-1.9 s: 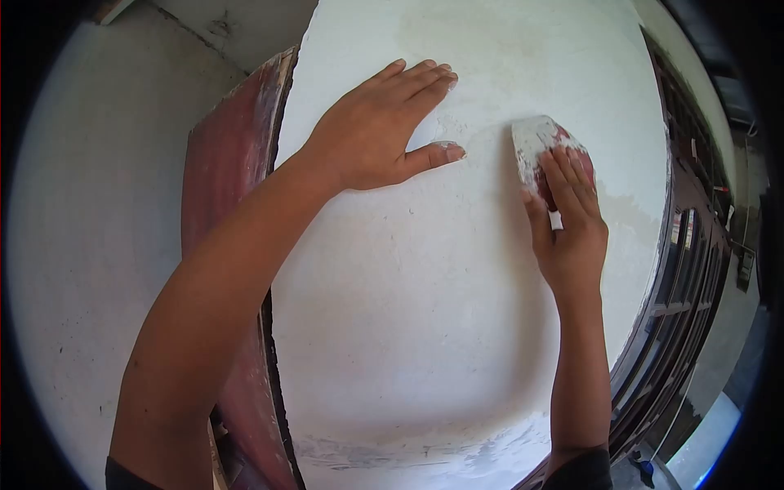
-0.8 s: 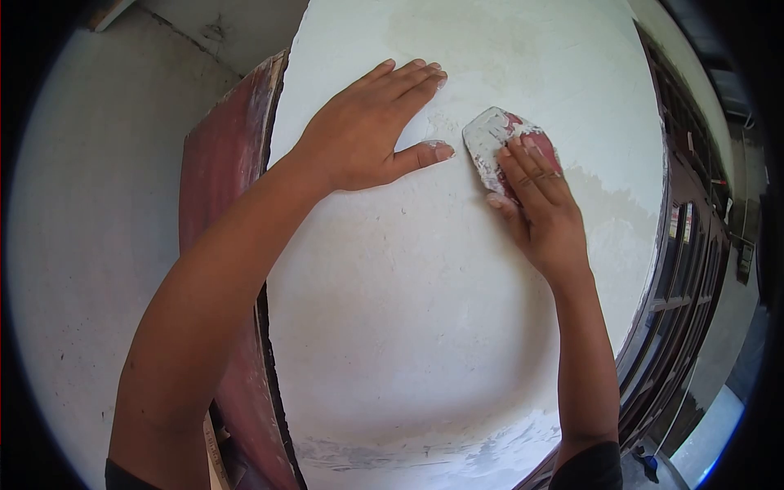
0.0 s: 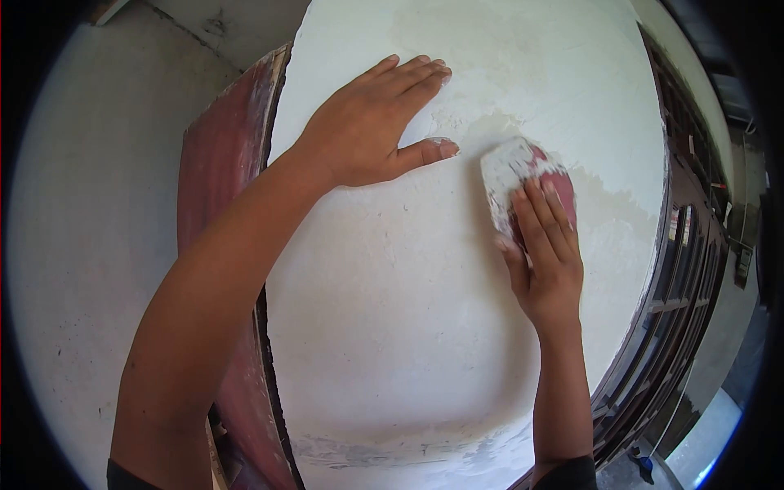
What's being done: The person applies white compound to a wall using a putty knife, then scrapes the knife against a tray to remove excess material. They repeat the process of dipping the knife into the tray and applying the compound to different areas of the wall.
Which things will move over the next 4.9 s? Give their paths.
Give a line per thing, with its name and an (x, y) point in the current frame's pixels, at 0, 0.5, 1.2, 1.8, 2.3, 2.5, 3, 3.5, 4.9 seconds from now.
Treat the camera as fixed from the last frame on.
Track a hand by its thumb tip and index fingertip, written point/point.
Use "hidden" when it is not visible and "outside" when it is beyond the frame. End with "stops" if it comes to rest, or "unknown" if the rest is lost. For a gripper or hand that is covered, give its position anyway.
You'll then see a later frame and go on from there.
red plastic putty scraper: (526, 186) (503, 169) (549, 193) (544, 204) (496, 159) (527, 186) (524, 156) (519, 188) (569, 135)
right hand: (499, 236)/(517, 194) (493, 220)/(498, 177) (528, 240)/(542, 200) (526, 251)/(534, 214) (487, 219)/(485, 174) (513, 232)/(517, 193) (510, 207)/(515, 166) (500, 238)/(507, 198) (586, 151)/(588, 149)

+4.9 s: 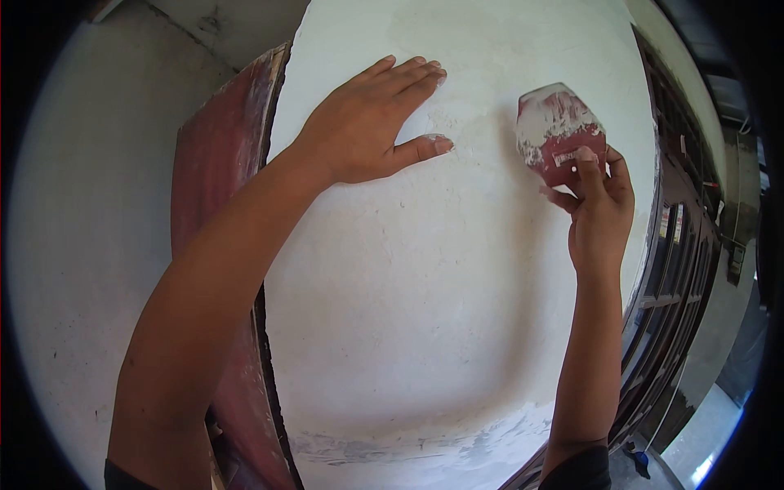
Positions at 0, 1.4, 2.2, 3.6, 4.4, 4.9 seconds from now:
red plastic putty scraper: (560, 135) (495, 150) (473, 344) outside outside outside
left hand: (449, 147)/(437, 74) (438, 137)/(437, 73) (437, 134)/(440, 73) unknown
right hand: (577, 149)/(579, 148) (515, 191)/(496, 149) (484, 380)/(477, 348) outside outside outside

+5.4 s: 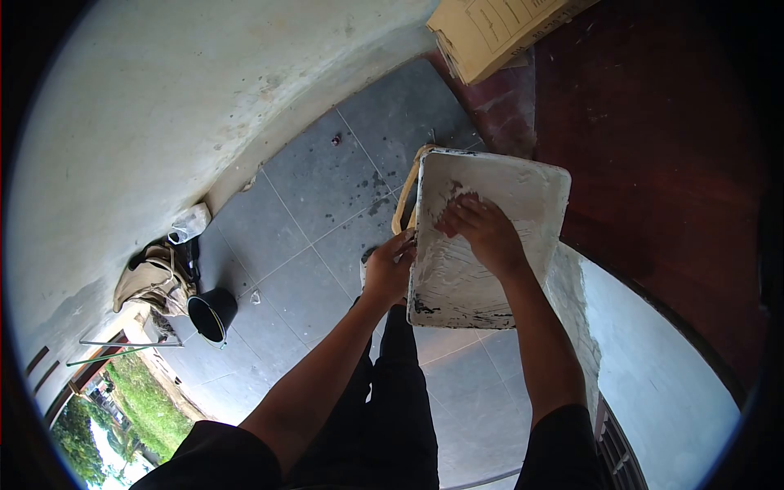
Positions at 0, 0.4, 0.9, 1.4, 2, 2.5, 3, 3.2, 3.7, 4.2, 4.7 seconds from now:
red plastic putty scraper: (456, 208) (455, 200) (453, 184) (473, 190) (459, 184) (456, 185) (471, 192) (449, 259) (461, 254) (500, 208) (478, 226)
right hand: (464, 227)/(452, 213) (462, 219)/(449, 203) (457, 200)/(446, 178) (478, 209)/(468, 192) (467, 197)/(458, 180) (465, 207)/(452, 187) (478, 208)/(467, 196) (458, 274)/(446, 265) (463, 269)/(453, 261) (506, 223)/(495, 209) (482, 242)/(470, 228)

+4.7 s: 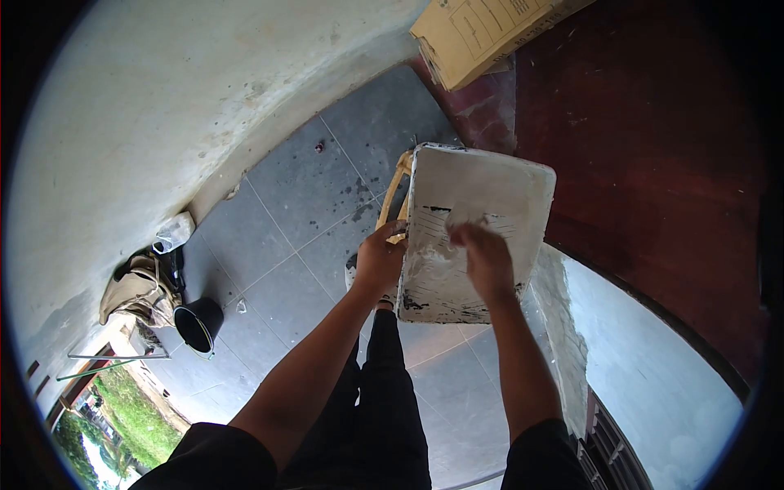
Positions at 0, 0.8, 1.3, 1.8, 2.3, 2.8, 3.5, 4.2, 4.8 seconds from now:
red plastic putty scraper: (463, 229) (496, 188) (500, 222) (444, 263) (390, 277) (426, 324) (358, 288) (426, 298) (411, 288)
left hand: (404, 244)/(400, 224) (403, 243)/(399, 223) (404, 243)/(401, 225) (407, 223)/(402, 227) (411, 217)/(403, 225) (409, 220)/(402, 229) (410, 216)/(403, 221) (406, 219)/(400, 228) (403, 229)/(400, 234)
right hand: (468, 244)/(455, 232) (507, 205)/(495, 191) (496, 241)/(492, 222) (435, 276)/(454, 255) (368, 293)/(390, 277) (423, 338)/(436, 328) (346, 306)/(348, 297) (430, 309)/(435, 303) (421, 302)/(424, 296)

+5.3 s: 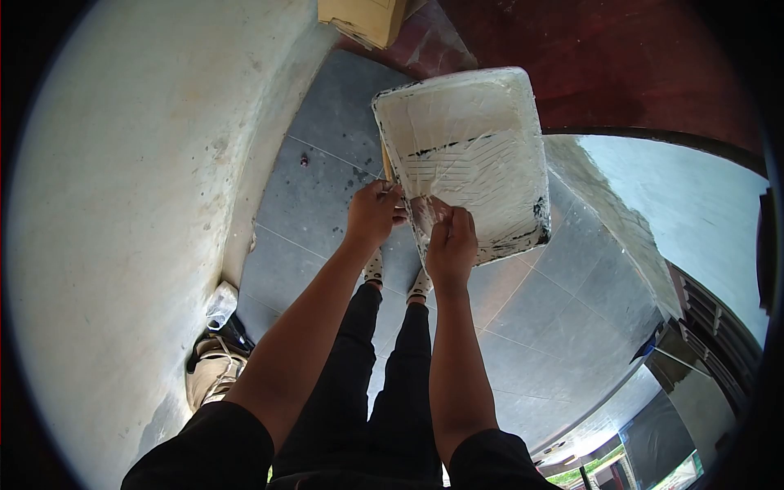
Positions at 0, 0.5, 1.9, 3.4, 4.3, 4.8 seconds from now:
red plastic putty scraper: (430, 216) (428, 204) (437, 203) (437, 205) (441, 214) (439, 188)
right hand: (446, 222)/(447, 216) (448, 206)/(446, 201) (451, 195)/(451, 197) (459, 197)/(457, 196) (454, 216)/(455, 211) (446, 184)/(441, 181)

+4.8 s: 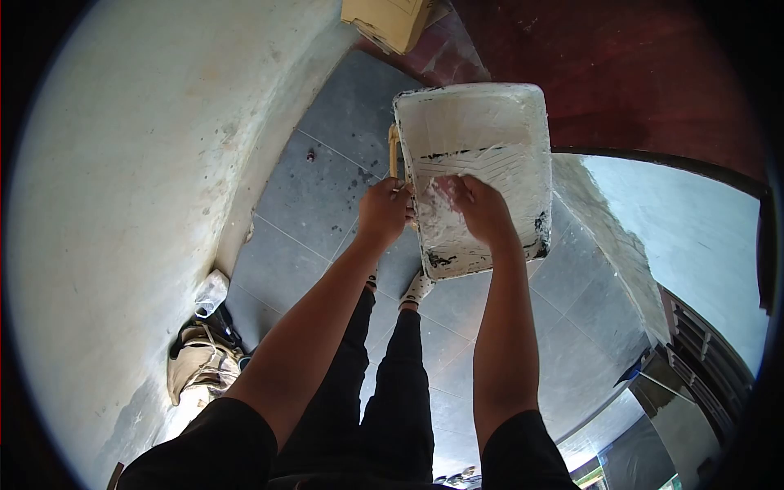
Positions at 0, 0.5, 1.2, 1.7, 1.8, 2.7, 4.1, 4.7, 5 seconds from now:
red plastic putty scraper: (448, 191) (480, 253) (434, 228) (438, 231) (439, 228) (472, 189) (431, 206) (430, 225) (416, 246)
right hand: (457, 187)/(451, 185) (481, 257)/(482, 256) (443, 239)/(444, 229) (449, 238)/(449, 230) (454, 235)/(453, 225) (480, 186)/(477, 188) (446, 209)/(447, 207) (423, 249)/(428, 224) (399, 273)/(402, 250)

